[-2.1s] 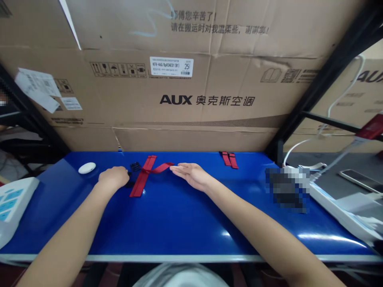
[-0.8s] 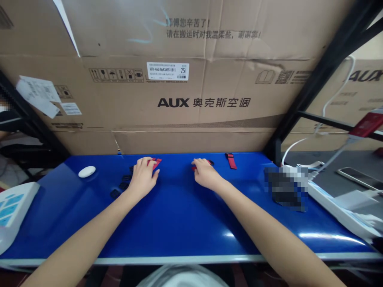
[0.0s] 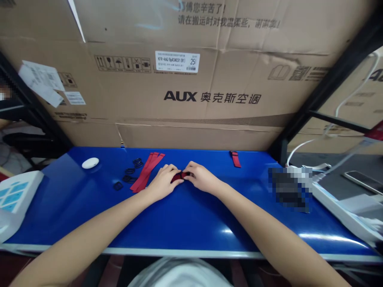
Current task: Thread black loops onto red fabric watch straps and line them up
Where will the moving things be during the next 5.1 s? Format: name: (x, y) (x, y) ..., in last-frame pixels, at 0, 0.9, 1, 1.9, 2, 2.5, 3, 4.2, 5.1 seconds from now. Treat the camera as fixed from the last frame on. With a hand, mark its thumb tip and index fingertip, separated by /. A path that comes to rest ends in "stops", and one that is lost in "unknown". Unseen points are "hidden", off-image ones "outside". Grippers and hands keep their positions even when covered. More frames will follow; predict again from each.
red fabric watch strap: (236, 159) (236, 159) (236, 159) (236, 159) (236, 159) (236, 159) (232, 158) (185, 173) (182, 181)
red fabric watch strap: (179, 175) (185, 174) (187, 171) (178, 179) (166, 177) (152, 177) stops
left hand: (183, 180)/(183, 173) (182, 182)/(182, 176) (183, 181)/(184, 175) (179, 169)/(174, 178) (171, 165)/(165, 174) (141, 160)/(136, 160) (121, 173)/(122, 170) (184, 176)/(186, 168) (184, 185)/(183, 179)
right hand: (185, 177)/(182, 177) (189, 169)/(193, 171) (190, 166)/(192, 168) (184, 162)/(187, 165) (183, 164)/(185, 164) (194, 165)/(193, 166) (218, 167)/(223, 165) (191, 176)/(187, 171) (183, 181)/(185, 179)

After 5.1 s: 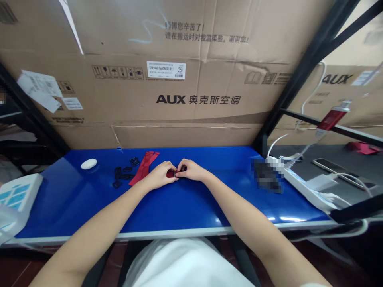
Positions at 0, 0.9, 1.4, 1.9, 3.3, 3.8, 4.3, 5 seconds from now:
red fabric watch strap: (175, 173) (179, 163) (188, 152) (198, 167) (176, 177) (155, 174) (153, 171) (153, 171)
left hand: (177, 178)/(177, 173) (177, 172)/(175, 166) (178, 170)/(176, 175) (171, 166)/(171, 167) (176, 165)/(177, 171) (163, 161)/(161, 166) (134, 159)/(132, 160) (129, 168)/(126, 162)
right hand: (176, 175)/(179, 173) (182, 160)/(186, 162) (193, 144)/(195, 147) (195, 152)/(199, 154) (179, 164)/(183, 163) (180, 163)/(182, 162) (182, 163)/(182, 163) (173, 174)/(165, 170)

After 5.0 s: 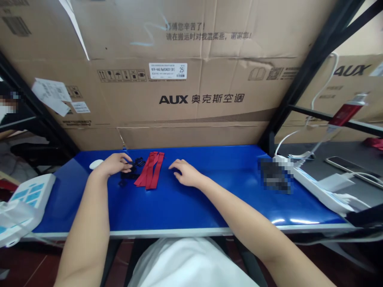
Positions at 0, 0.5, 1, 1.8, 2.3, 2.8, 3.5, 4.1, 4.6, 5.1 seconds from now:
red fabric watch strap: (157, 171) (177, 171) (183, 168) (193, 166) (201, 171) (184, 165) (190, 172) (194, 169) (195, 169) (190, 175)
black plastic loop: hidden hidden hidden hidden (132, 169) (156, 156) (178, 163) hidden hidden hidden
black plastic loop: hidden hidden hidden hidden hidden hidden hidden hidden (140, 164) (175, 162)
left hand: (134, 167)/(131, 162) (130, 168)/(132, 167) (128, 165)/(131, 164) (135, 167)/(136, 166) (133, 173)/(133, 168) (159, 158)/(158, 155) (176, 165)/(179, 160) (155, 160)/(155, 162) (144, 169)/(140, 168) (174, 164)/(173, 165)
right hand: (176, 173)/(169, 170) (179, 180)/(171, 175) (187, 171)/(188, 170) (186, 174)/(181, 171) (184, 175)/(182, 170) (183, 167)/(185, 167) (181, 166)/(183, 165) (188, 157)/(190, 160) (187, 157)/(189, 160) (180, 167)/(181, 169)

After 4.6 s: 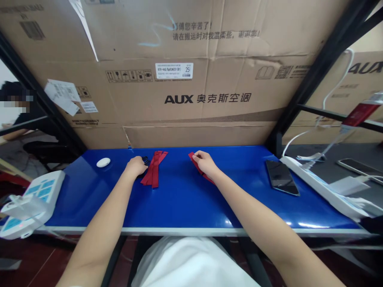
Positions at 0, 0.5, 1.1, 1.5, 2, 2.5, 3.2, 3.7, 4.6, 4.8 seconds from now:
red fabric watch strap: (200, 169) (194, 175) (194, 174) (192, 172) (190, 174) (188, 173) (186, 168) (179, 162) (184, 168) (186, 164)
black plastic loop: (145, 163) (180, 161) (182, 162) (183, 163) (186, 166) (184, 163) (181, 160) (169, 161) hidden hidden
left hand: (149, 168)/(145, 166) (179, 163)/(178, 165) (179, 163)/(179, 166) (182, 166)/(185, 167) (183, 168)/(188, 170) (183, 161)/(182, 159) (179, 160)/(177, 158) (168, 158)/(165, 159) (187, 161)/(183, 162) (188, 163)/(184, 160)
right hand: (192, 156)/(194, 159) (184, 166)/(186, 168) (185, 165)/(188, 165) (187, 161)/(189, 161) (189, 166)/(190, 167) (187, 162)/(190, 163) (184, 170)/(191, 165) (191, 163)/(193, 160) (183, 167)/(186, 169) (185, 161)/(188, 165)

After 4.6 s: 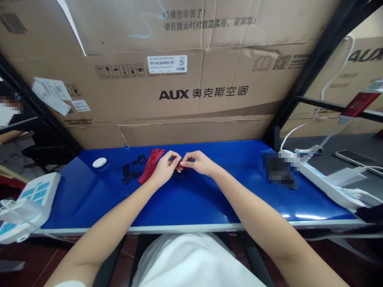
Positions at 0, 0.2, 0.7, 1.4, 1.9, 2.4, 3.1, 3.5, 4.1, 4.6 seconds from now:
red fabric watch strap: (181, 165) (182, 162) (180, 160) (185, 161) (183, 159) (189, 162) stops
left hand: (183, 158)/(180, 159) (184, 160)/(181, 157) (184, 165)/(180, 156) (181, 161)/(178, 158) (176, 160)/(174, 157) (186, 171)/(190, 167) (183, 169)/(181, 160) stops
right hand: (180, 164)/(183, 167) (182, 158)/(185, 162) (182, 162)/(184, 158) (180, 166)/(177, 158) (189, 165)/(185, 158) (198, 160)/(196, 155) (196, 167)/(195, 157) stops

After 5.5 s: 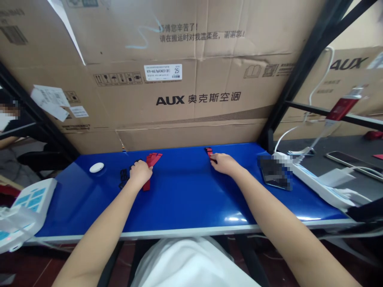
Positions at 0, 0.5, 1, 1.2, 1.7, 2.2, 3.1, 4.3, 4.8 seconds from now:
red fabric watch strap: (148, 175) (152, 160) (185, 174) (191, 173) (196, 170) (189, 167) (188, 166) (201, 170) (204, 169)
black plastic loop: hidden hidden hidden hidden (142, 162) (179, 162) (178, 163) (193, 165) hidden
left hand: (151, 167)/(141, 164) (156, 165)/(155, 164) (172, 164)/(170, 166) (143, 160)/(142, 163) (145, 163)/(142, 162) (177, 166)/(177, 161) (176, 168)/(173, 165) (150, 153)/(150, 151) (137, 169)/(135, 167)
right hand: (212, 161)/(209, 158) (210, 161)/(206, 154) (204, 171)/(199, 172) (199, 172)/(193, 167) (186, 173)/(183, 172) (185, 164)/(188, 168) (184, 166)/(187, 168) (192, 164)/(192, 162) (190, 171)/(189, 165)

